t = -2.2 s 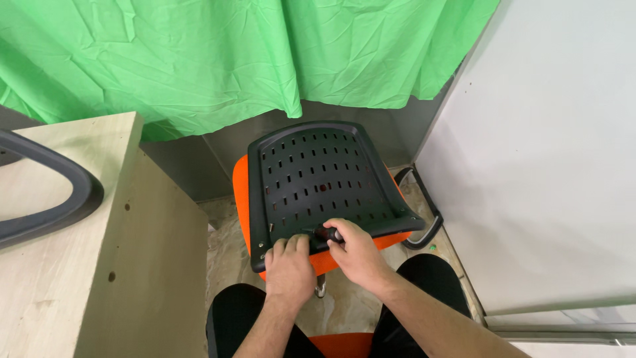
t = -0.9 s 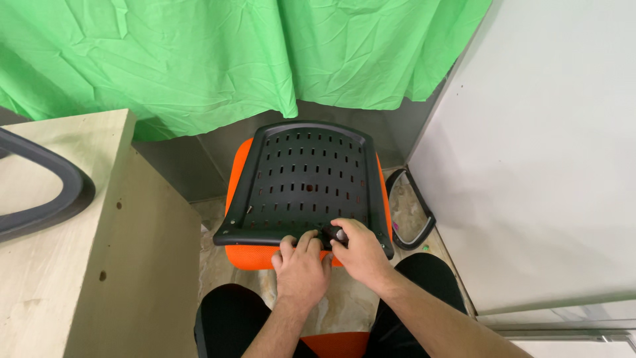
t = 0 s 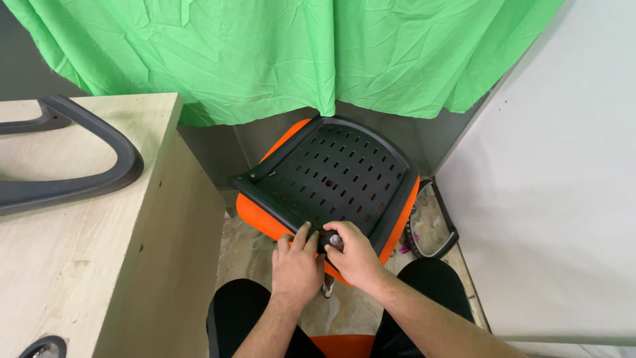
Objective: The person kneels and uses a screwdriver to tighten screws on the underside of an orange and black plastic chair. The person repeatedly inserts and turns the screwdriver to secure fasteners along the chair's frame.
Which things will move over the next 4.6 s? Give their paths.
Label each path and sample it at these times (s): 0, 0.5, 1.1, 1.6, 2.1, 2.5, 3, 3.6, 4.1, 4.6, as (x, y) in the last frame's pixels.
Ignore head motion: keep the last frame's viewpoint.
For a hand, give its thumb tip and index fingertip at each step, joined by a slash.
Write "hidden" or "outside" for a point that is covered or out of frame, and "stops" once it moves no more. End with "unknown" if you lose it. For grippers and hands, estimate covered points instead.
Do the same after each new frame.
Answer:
dark red-handled screwdriver: (331, 240) (354, 238) (381, 242) (376, 236) (371, 235) stops
left hand: (320, 262)/(313, 232) (349, 264)/(347, 254) (360, 270)/(353, 268) (348, 272)/(339, 270) (337, 271)/(333, 271) (339, 269)/(331, 269) (341, 266)/(333, 265) (340, 264)/(332, 265) (345, 265)/(344, 259) (342, 264)/(342, 260)
right hand: (326, 246)/(325, 228) (351, 244)/(353, 228) (374, 246)/(376, 238) (372, 238)/(374, 233) (369, 234)/(372, 234) (369, 233)/(371, 232) (370, 233)/(372, 230) (376, 230)/(376, 229) (366, 240)/(370, 220) (375, 236)/(374, 220)

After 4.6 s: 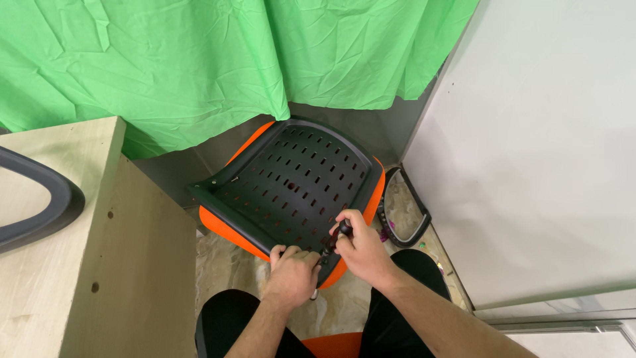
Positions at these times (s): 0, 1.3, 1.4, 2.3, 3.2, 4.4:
dark red-handled screwdriver: (338, 234) (321, 240) (319, 239) (316, 238) (314, 239) (307, 240)
left hand: (316, 269)/(316, 264) (319, 265)/(317, 245) (319, 255)/(320, 241) (317, 254)/(317, 242) (315, 253)/(317, 241) (310, 254)/(316, 242)
right hand: (342, 236)/(339, 219) (318, 238)/(307, 217) (318, 240)/(310, 212) (316, 236)/(307, 220) (315, 237)/(306, 219) (311, 242)/(296, 221)

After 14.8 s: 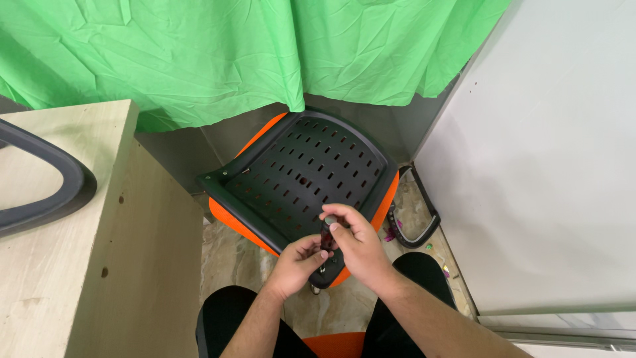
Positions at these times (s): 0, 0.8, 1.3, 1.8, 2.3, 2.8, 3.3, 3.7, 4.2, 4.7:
left hand: (324, 252)/(332, 239) (326, 252)/(331, 242) (322, 250)/(330, 240) (326, 254)/(329, 242) (326, 253)/(330, 242) (328, 265)/(324, 247) (322, 274)/(318, 267) (321, 276)/(317, 271) stops

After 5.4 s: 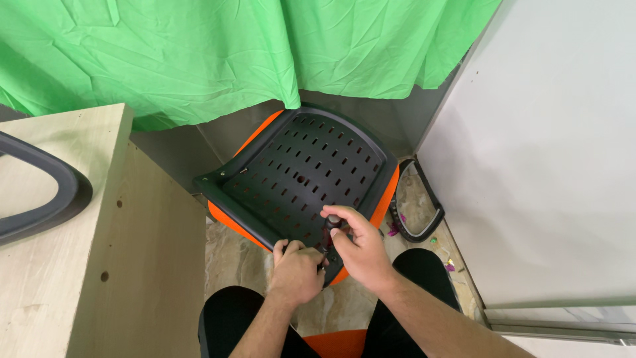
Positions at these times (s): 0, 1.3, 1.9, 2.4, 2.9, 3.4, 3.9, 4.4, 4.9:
dark red-handled screwdriver: (330, 233) (330, 234) (331, 233) (333, 232) (332, 233) (333, 230) (333, 223) (346, 217) (351, 224)
left hand: (321, 272)/(322, 269) (325, 274)/(321, 265) (327, 273)/(324, 265) (331, 274)/(318, 270) (327, 273)/(319, 269) (326, 272)/(321, 268) (328, 266)/(319, 262) (320, 251)/(318, 247) (310, 245)/(312, 245)
right hand: (333, 232)/(324, 211) (330, 233)/(323, 214) (332, 231)/(325, 210) (336, 232)/(325, 211) (330, 232)/(324, 214) (330, 232)/(324, 207) (331, 235)/(329, 199) (344, 223)/(349, 199) (350, 229)/(349, 212)

